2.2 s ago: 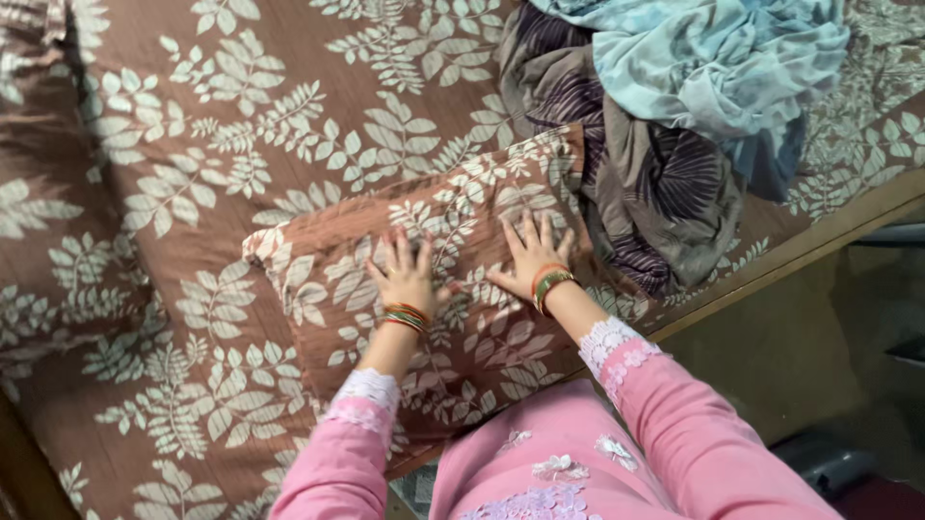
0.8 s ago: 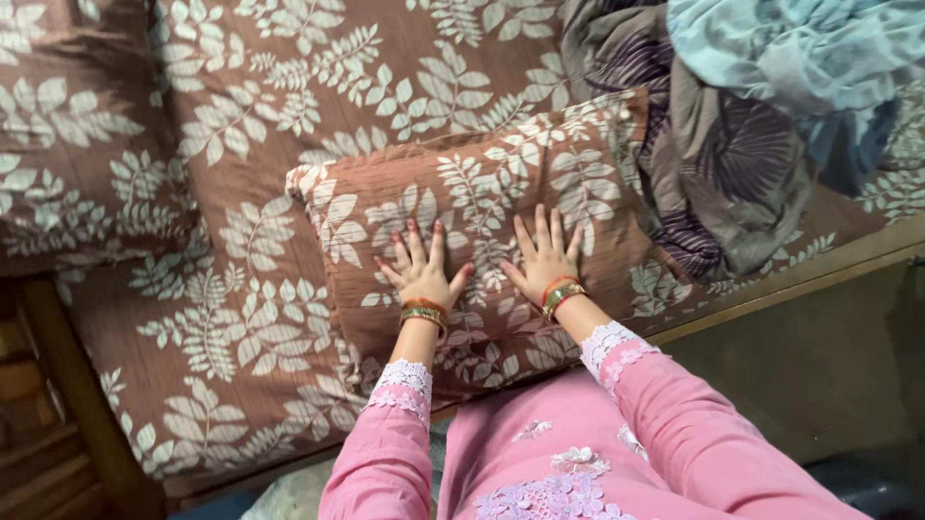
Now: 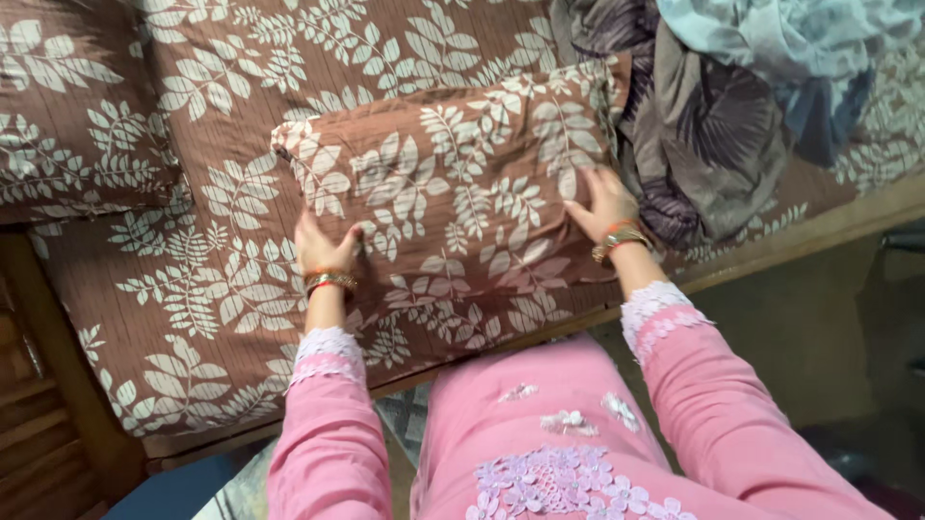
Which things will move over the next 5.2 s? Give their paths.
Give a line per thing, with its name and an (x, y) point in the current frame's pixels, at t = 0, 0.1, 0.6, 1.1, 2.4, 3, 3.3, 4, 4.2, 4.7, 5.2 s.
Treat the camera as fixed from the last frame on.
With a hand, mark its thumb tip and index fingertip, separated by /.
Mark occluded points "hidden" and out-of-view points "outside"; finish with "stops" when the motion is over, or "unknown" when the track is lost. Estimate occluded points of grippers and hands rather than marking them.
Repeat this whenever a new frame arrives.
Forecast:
brown leaf-print pillow: (455, 205) (461, 200) (458, 192) (516, 179) (191, 262) (201, 256) (195, 250) (175, 256) (129, 289) (61, 324) (86, 347)
left hand: (354, 229)/(306, 211) (351, 253)/(318, 263) (364, 224)/(377, 221) (581, 299)/(578, 309) outside (191, 370)/(130, 364) (168, 376)/(205, 401) (183, 395)/(129, 420) (155, 390)/(101, 400) outside outside
right hand: (568, 207)/(588, 170) (606, 229)/(634, 217) (618, 242)/(585, 269) (620, 239)/(586, 251) (377, 251)/(370, 218) (328, 349)/(339, 303) (369, 320)/(371, 289) (345, 265)/(340, 253) (341, 234)/(332, 221) (177, 152)/(177, 135) (94, 130)/(144, 106)

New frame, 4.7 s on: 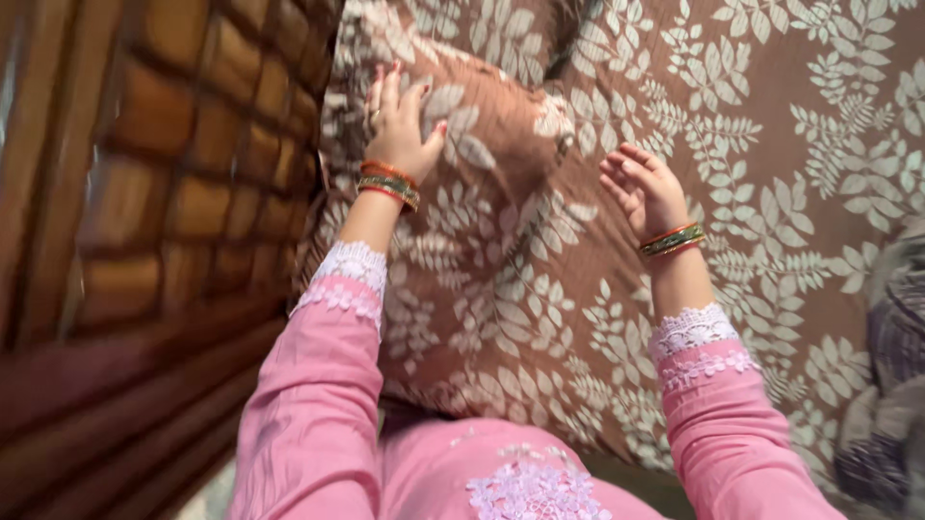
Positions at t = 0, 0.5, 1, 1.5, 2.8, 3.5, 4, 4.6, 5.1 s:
brown leaf-print pillow: (441, 209) (440, 236) (440, 236) (440, 236) (482, 202) (510, 218) stops
brown leaf-print pillow: (484, 29) (494, 38) (492, 49) (484, 67) hidden (577, 15) stops
left hand: (441, 126)/(421, 87) (438, 29)/outside (413, 47)/(406, 31) (446, 14)/outside (477, 275)/(461, 211) (525, 331)/(510, 269) (730, 499)/(752, 439) outside outside
right hand: (629, 164)/(623, 148) (529, 88)/(556, 89) (518, 115)/(524, 103) (483, 63)/(493, 23) (510, 297)/(554, 285) (559, 382)/(599, 340) outside/(837, 500) outside outside

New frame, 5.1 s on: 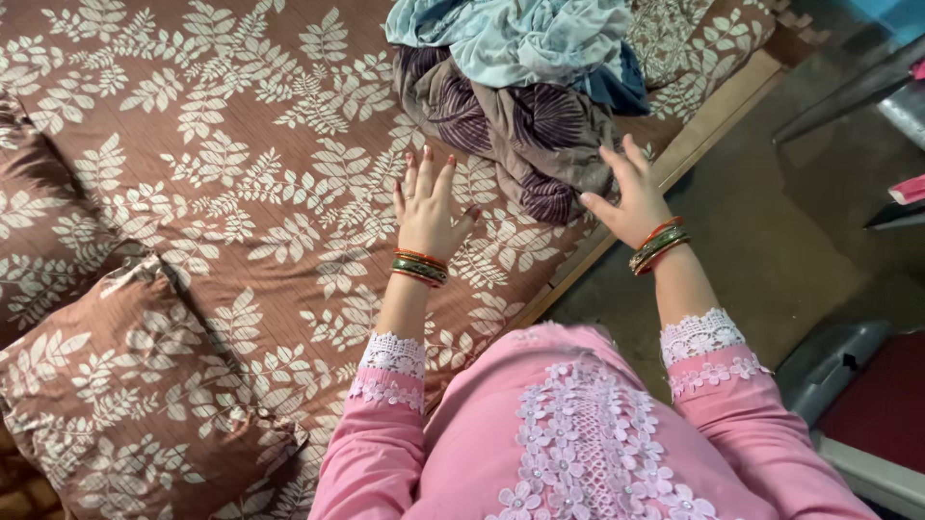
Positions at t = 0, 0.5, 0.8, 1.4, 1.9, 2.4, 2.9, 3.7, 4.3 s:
light blue patterned cloth: (528, 36) (528, 36) (559, 26) (525, 46) (523, 134) (514, 113) (423, 147) (434, 158) (425, 207)
left hand: (475, 214)/(447, 160) (506, 173)/(473, 126) (517, 178)/(487, 135) (469, 152)/(483, 151) (496, 250)/(508, 227) (349, 173)/(357, 151) (371, 160)/(360, 140) (286, 101)/(282, 94) (505, 181)/(492, 169)
right hand: (586, 199)/(605, 149) (619, 127)/(631, 86) (599, 96)/(647, 78) (540, 173)/(513, 154) (536, 183)/(508, 191) (564, 104)/(536, 86) (532, 120)/(514, 102) (588, 66)/(564, 58) (520, 170)/(516, 145)

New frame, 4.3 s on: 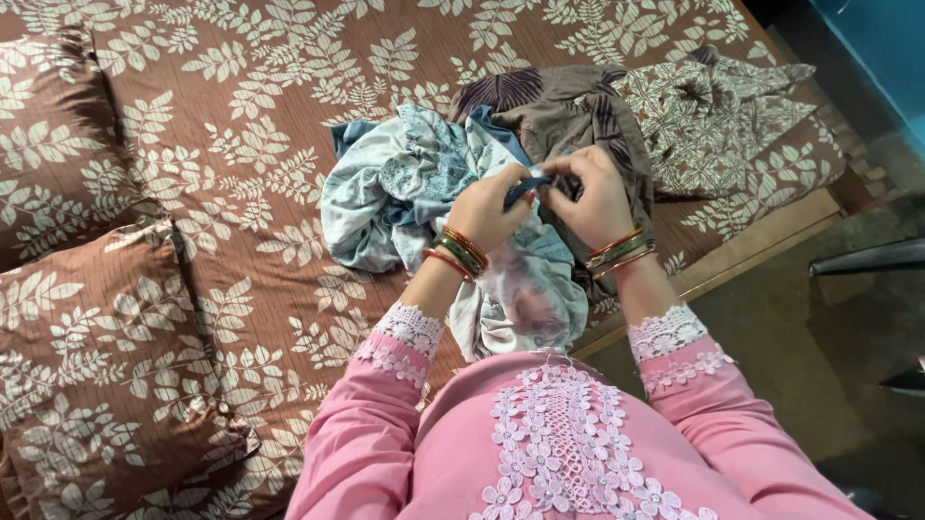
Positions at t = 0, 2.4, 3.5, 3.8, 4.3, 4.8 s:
light blue patterned cloth: (448, 209) (521, 185) (487, 220) (492, 214) (447, 203) (476, 233)
left hand: (530, 199)/(521, 185) (213, 139)/(219, 141) (507, 190)/(512, 169) (405, 145)/(420, 132) (160, 114)/(143, 98) (441, 159)/(417, 106)
right hand: (547, 193)/(549, 169) (767, 12)/outside (531, 186)/(533, 171) (560, 224)/(557, 202) (614, 199)/(606, 194) (553, 144)/(544, 139)

